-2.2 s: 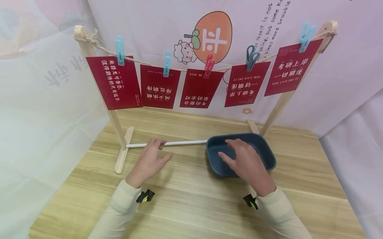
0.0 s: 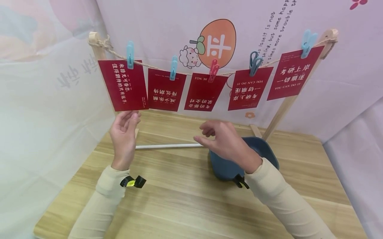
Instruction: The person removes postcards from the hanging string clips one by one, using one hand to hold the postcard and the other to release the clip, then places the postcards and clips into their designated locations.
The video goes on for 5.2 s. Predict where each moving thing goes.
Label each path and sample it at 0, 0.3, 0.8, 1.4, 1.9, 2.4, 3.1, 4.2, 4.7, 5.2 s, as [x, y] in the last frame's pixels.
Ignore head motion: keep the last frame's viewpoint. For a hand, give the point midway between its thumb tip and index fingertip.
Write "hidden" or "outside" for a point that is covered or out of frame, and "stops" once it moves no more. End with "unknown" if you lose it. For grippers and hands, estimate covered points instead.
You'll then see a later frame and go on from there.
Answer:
left hand: [139, 112] [132, 112] [131, 110] [131, 112] [133, 113] [134, 111] [132, 112] stops
right hand: [200, 136] [195, 131] [183, 119] [169, 107] [160, 97] [151, 86] [144, 69] [134, 51] [130, 51] [129, 48]

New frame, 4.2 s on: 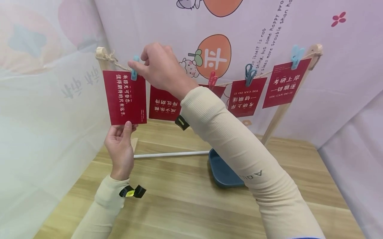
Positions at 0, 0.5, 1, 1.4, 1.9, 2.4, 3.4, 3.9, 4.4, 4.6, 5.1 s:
red postcard with two long lines of text: [126, 98] [126, 98] [125, 96] [126, 98] [126, 100] [127, 101] [131, 105] [132, 108] [133, 111] [133, 113] [133, 116]
light blue clothespin: [135, 69] [135, 72] [134, 69] [136, 66] [137, 62] [137, 63] [143, 72] [147, 79] [156, 87] [160, 91] [173, 100]
left hand: [133, 121] [132, 122] [131, 120] [131, 121] [132, 123] [132, 125] [135, 128] [136, 130] [137, 133] [137, 134] [137, 136]
right hand: [138, 63] [133, 63] [134, 60] [136, 55] [138, 50] [137, 52] [143, 62] [148, 72] [157, 80] [162, 84] [174, 93]

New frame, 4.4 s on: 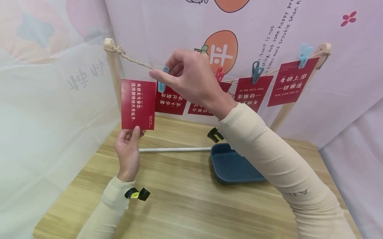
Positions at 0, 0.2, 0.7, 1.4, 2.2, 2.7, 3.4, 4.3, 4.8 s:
red postcard with two long lines of text: [138, 104] [138, 106] [138, 109] [137, 115] [141, 121] [147, 121] [154, 121] [164, 127] [164, 127]
light blue clothespin: [163, 80] [167, 84] [179, 94] [191, 107] [206, 120] [213, 127] [219, 139] [222, 147] [225, 152]
left hand: [141, 126] [141, 127] [140, 129] [141, 135] [142, 140] [144, 136] [146, 130] [151, 126] [153, 125]
right hand: [164, 73] [169, 77] [180, 87] [192, 102] [207, 116] [214, 124] [221, 135] [224, 143] [226, 149]

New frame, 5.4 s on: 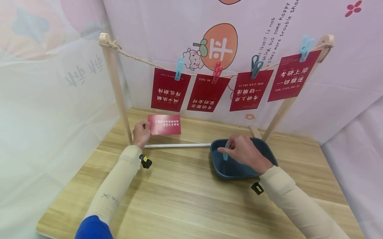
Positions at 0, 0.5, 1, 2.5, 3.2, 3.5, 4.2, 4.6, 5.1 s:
red postcard with two long lines of text: [165, 125] [162, 126] [159, 128] [156, 132] [161, 134] stops
light blue clothespin: [226, 152] [226, 156] [226, 158] [223, 169] stops
left hand: [153, 124] [150, 127] [149, 129] [148, 136] [151, 130] [155, 131] [161, 130] [164, 127] [164, 125]
right hand: [226, 151] [226, 153] [226, 155] [223, 163] [224, 165] [225, 162] [224, 152] [223, 149] [222, 146]

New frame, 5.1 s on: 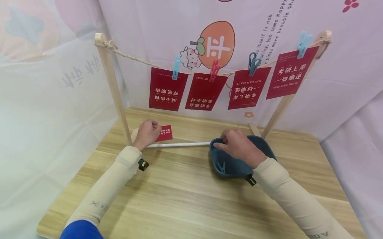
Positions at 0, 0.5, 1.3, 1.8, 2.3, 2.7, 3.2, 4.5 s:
left hand: [162, 125] [162, 120] [160, 114] [158, 111] [157, 106] stops
right hand: [221, 145] [221, 143] [220, 139] [219, 136] [216, 132] [214, 127] [208, 117] [189, 85]

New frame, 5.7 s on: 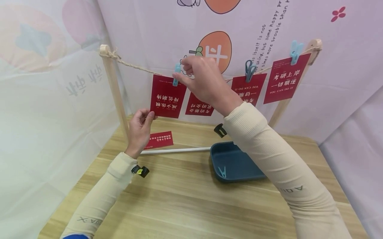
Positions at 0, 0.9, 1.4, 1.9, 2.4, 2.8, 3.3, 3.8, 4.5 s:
light blue clothespin: [177, 76] [177, 76] [177, 75] [178, 72] [180, 66] [179, 68] [179, 72] [180, 80] [181, 92]
right hand: [180, 70] [178, 69] [179, 67] [181, 62] [185, 56] [183, 61] [181, 68] [183, 76] [182, 91]

